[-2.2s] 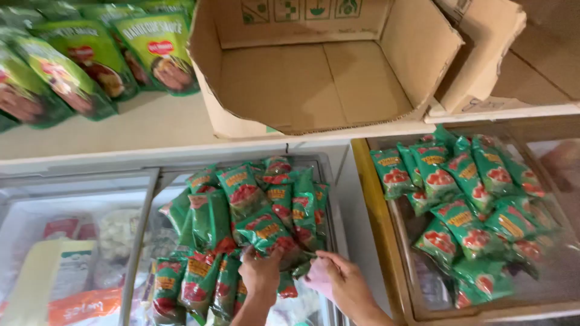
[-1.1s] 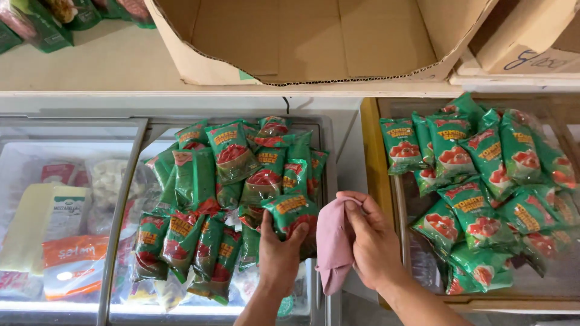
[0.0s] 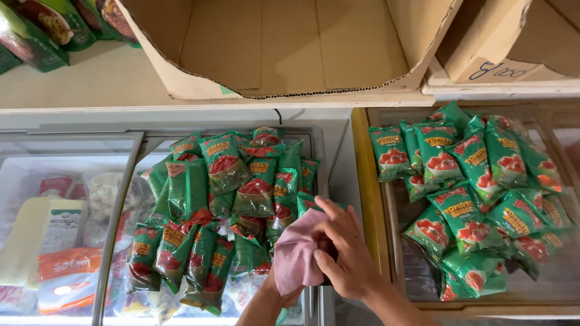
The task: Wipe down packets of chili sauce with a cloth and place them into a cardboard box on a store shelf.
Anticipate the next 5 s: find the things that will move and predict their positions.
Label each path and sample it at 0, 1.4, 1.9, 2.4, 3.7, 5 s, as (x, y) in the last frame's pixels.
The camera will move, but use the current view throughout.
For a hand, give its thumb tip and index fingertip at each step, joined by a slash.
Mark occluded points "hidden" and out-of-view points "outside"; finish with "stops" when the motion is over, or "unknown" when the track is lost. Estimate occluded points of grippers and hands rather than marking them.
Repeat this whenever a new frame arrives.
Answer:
pink cloth: (297, 254) (330, 196) (298, 229) (323, 249) (303, 259) (322, 172)
green chili sauce packet: (315, 226) (321, 233) (281, 204) (321, 230) (309, 238) (271, 192)
left hand: (321, 238)/(330, 222) (316, 239)/(322, 221) (267, 206)/(297, 209) (311, 226)/(313, 207) (283, 235)/(319, 230) (246, 188)/(230, 165)
right hand: (318, 253)/(317, 233) (345, 198)/(342, 193) (308, 270)/(308, 258) (331, 224)/(331, 220) (307, 253)/(300, 233) (313, 175)/(313, 164)

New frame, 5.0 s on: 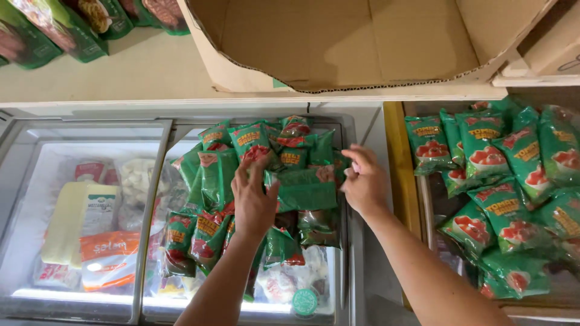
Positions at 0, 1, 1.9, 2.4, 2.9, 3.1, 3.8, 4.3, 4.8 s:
pink cloth: (354, 168) hidden (247, 187) (247, 195) (247, 202) (260, 202) (248, 201) hidden hidden
green chili sauce packet: (304, 189) (291, 191) (297, 192) (292, 195) (298, 196) (293, 195) (295, 195) (290, 195) (284, 193)
left hand: (278, 185)/(262, 162) (271, 196)/(271, 189) (264, 197)/(265, 202) (261, 197)/(263, 202) (256, 201)/(264, 203) (254, 197)/(260, 203) (252, 199)/(260, 202) (256, 197)/(257, 200) (270, 198)/(273, 191)
right hand: (345, 171)/(345, 159) (321, 198)/(317, 183) (262, 196)/(254, 177) (332, 205)/(329, 199) (259, 204)/(253, 193) (270, 202)/(266, 194) (256, 205)/(249, 195) (339, 204)/(350, 210) (309, 197)/(309, 194)

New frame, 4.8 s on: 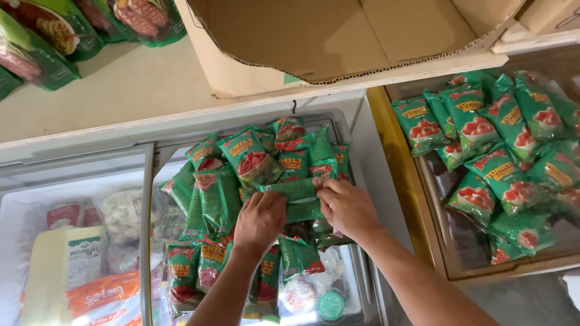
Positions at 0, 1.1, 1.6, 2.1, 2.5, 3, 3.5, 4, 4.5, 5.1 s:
pink cloth: hidden (340, 225) (338, 217) (276, 215) (312, 191) (349, 237) (344, 254) (408, 170) (440, 158) (373, 51)
green chili sauce packet: (297, 200) (300, 203) (304, 206) (315, 207) (299, 212) (305, 210) (308, 214) (342, 194) (345, 93) outside
left hand: (282, 208)/(285, 200) (270, 225)/(272, 208) (280, 211)/(277, 204) (265, 205)/(278, 209) (262, 204)/(272, 211) (263, 200)/(270, 204) (279, 200)/(281, 202) (358, 202)/(359, 189) (403, 55)/(378, 53) outside
right hand: (321, 200)/(321, 197) (333, 218)/(336, 203) (328, 205)/(338, 211) (285, 218)/(278, 203) (319, 203)/(316, 193) (347, 204)/(349, 218) (346, 220)/(352, 227) (382, 134)/(395, 145) (412, 63)/(376, 81) outside

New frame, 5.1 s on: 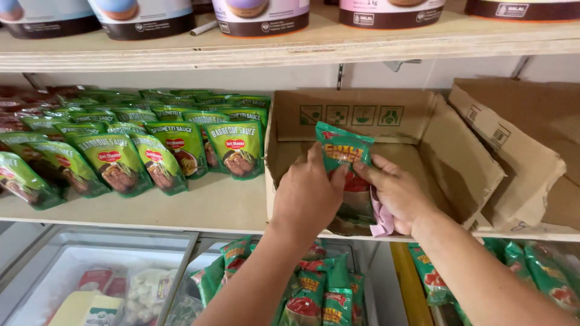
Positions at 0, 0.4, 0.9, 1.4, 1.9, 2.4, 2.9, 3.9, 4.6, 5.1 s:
pink cloth: (382, 218) (346, 197) (348, 196) (351, 194) (355, 192) outside outside (373, 306) outside (367, 320)
green chili sauce packet: (346, 172) (319, 167) (303, 158) (300, 159) (304, 164) stops
green chili sauce packet: (304, 301) (304, 301) (304, 301) (304, 301) (304, 301) (304, 301) (317, 317) (326, 319) (337, 320) outside
left hand: (345, 170)/(317, 146) (294, 189)/(274, 147) (308, 187)/(297, 153) (324, 203)/(309, 183) (328, 249)/(326, 237) outside/(302, 304) (292, 318)/(292, 314) (295, 318)/(311, 315) outside outside
right hand: (362, 167)/(352, 164) (326, 157)/(328, 153) (313, 174)/(306, 159) (302, 175)/(308, 155) (347, 178)/(349, 169) (331, 324)/(338, 325) outside (358, 303)/(365, 300) outside/(314, 325) (367, 314)/(377, 322)

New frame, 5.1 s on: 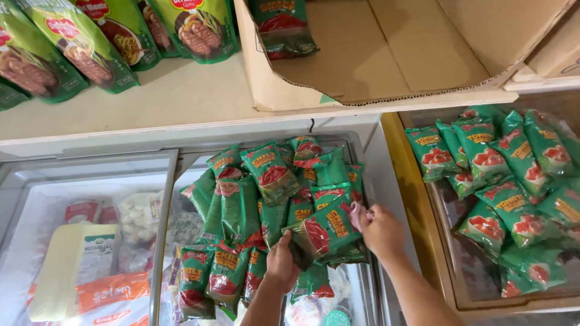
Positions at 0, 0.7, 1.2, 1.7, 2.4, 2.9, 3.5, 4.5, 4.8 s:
pink cloth: (359, 216) (360, 203) (300, 225) (321, 213) (332, 223) (299, 238) (354, 213) (383, 204) (372, 225)
green chili sauce packet: (324, 232) (325, 234) (328, 227) (318, 234) (317, 236) (325, 226) (319, 231) (336, 219) (341, 219)
left hand: (286, 232)/(300, 231) (281, 230)/(298, 229) (283, 229)/(307, 229) (283, 233)/(302, 230) (275, 233)/(295, 232) (275, 230)/(302, 232) (303, 242)/(304, 225) (287, 217)/(297, 223) (301, 238)/(304, 220)
right hand: (359, 209)/(370, 216) (361, 208)/(362, 200) (294, 245)/(293, 230) (338, 213)/(342, 208) (342, 226)/(348, 223) (299, 255)/(298, 242) (348, 214)/(353, 209) (389, 210)/(385, 203) (361, 222)/(362, 230)

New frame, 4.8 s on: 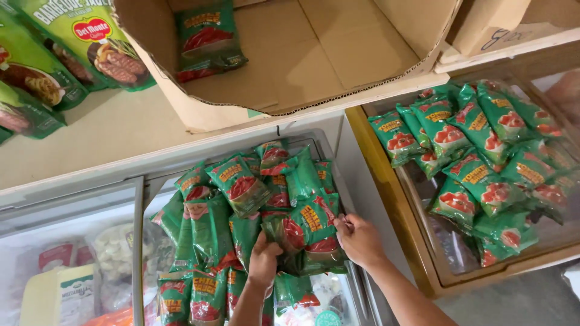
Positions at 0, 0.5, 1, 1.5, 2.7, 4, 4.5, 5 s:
pink cloth: (346, 223) (332, 204) (308, 218) (286, 237) (340, 238) (356, 216) (314, 217) (340, 213)
left hand: (277, 246)/(280, 226) (283, 230)/(286, 238) (275, 235)/(275, 237) (271, 237)/(277, 238) (283, 234)/(280, 234) (273, 231)/(269, 230) (273, 233)/(270, 231) (276, 231)/(276, 224)
right hand: (335, 222)/(337, 229) (334, 204)/(340, 193) (319, 221)/(319, 217) (295, 244)/(296, 237) (331, 224)/(334, 215) (365, 208)/(362, 206) (323, 221)/(318, 220) (338, 221)/(333, 210)

